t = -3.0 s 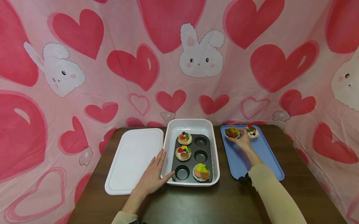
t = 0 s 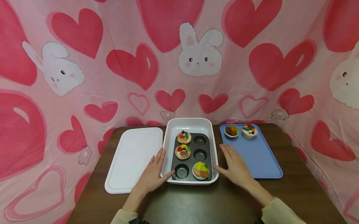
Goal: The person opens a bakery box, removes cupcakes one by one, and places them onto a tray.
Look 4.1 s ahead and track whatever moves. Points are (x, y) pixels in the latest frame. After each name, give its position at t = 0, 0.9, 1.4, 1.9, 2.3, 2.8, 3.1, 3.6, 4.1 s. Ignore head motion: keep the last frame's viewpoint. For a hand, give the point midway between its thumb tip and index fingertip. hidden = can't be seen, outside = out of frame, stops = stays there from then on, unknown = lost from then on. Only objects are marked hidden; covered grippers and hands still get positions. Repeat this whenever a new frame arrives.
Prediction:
cupcake with yellow fruit topping: (201, 170) (201, 170) (201, 170) (200, 171) (200, 170) (201, 167) (201, 166) (202, 159) (209, 153)
right hand: (218, 157) (202, 169) (202, 173) (199, 175) (198, 172) (198, 169) (198, 168) (199, 160) (207, 154)

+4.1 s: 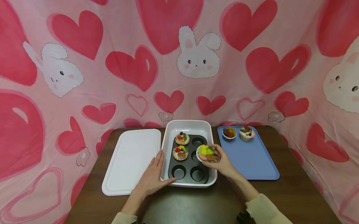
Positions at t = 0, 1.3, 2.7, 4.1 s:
cupcake with yellow fruit topping: (207, 154) (218, 151) (248, 147) (252, 146)
right hand: (205, 155) (220, 153) (251, 148) (256, 147)

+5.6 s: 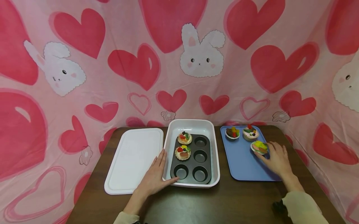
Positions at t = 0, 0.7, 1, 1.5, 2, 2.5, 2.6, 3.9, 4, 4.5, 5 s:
right hand: (264, 150) (264, 148) (255, 147) (233, 145) (217, 141) (204, 139) (201, 139) (184, 135) (184, 135) (184, 139) (183, 139)

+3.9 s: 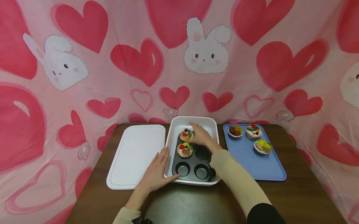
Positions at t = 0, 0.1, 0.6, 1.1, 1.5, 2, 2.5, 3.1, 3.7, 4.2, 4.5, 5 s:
cream cupcake with berries and green leaf: (187, 134) (187, 134) (187, 135) (187, 135) (187, 135) (187, 132) (189, 130) (199, 129) (204, 127) (211, 128) (218, 130) (228, 134)
right hand: (186, 132) (186, 133) (186, 136) (185, 137) (185, 137) (185, 134) (188, 131) (196, 129) (203, 127) (212, 129) (219, 130) (230, 134)

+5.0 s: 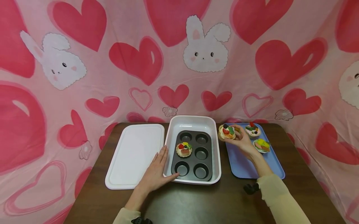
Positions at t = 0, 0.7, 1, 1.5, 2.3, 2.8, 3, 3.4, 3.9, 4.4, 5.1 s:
cream cupcake with berries and green leaf: (227, 133) (235, 139) (236, 140) (236, 143) stops
right hand: (229, 133) (236, 140) (238, 141) (238, 144) (239, 144) (240, 143) (239, 141) (231, 139) (212, 147) (197, 153) (185, 153)

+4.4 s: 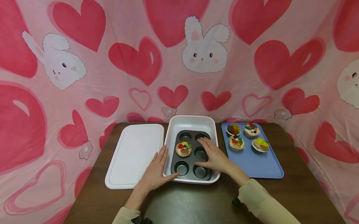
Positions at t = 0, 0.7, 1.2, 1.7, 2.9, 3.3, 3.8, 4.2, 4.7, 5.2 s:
cream cupcake with strawberry and brown wafer: (183, 149) (183, 149) (183, 149) (184, 149) (185, 143) (186, 140) (191, 138) (202, 139) (221, 145) (242, 153)
right hand: (197, 153) (184, 152) (182, 151) (182, 151) (184, 145) (186, 141) (191, 138) (202, 140) (221, 145) (243, 154)

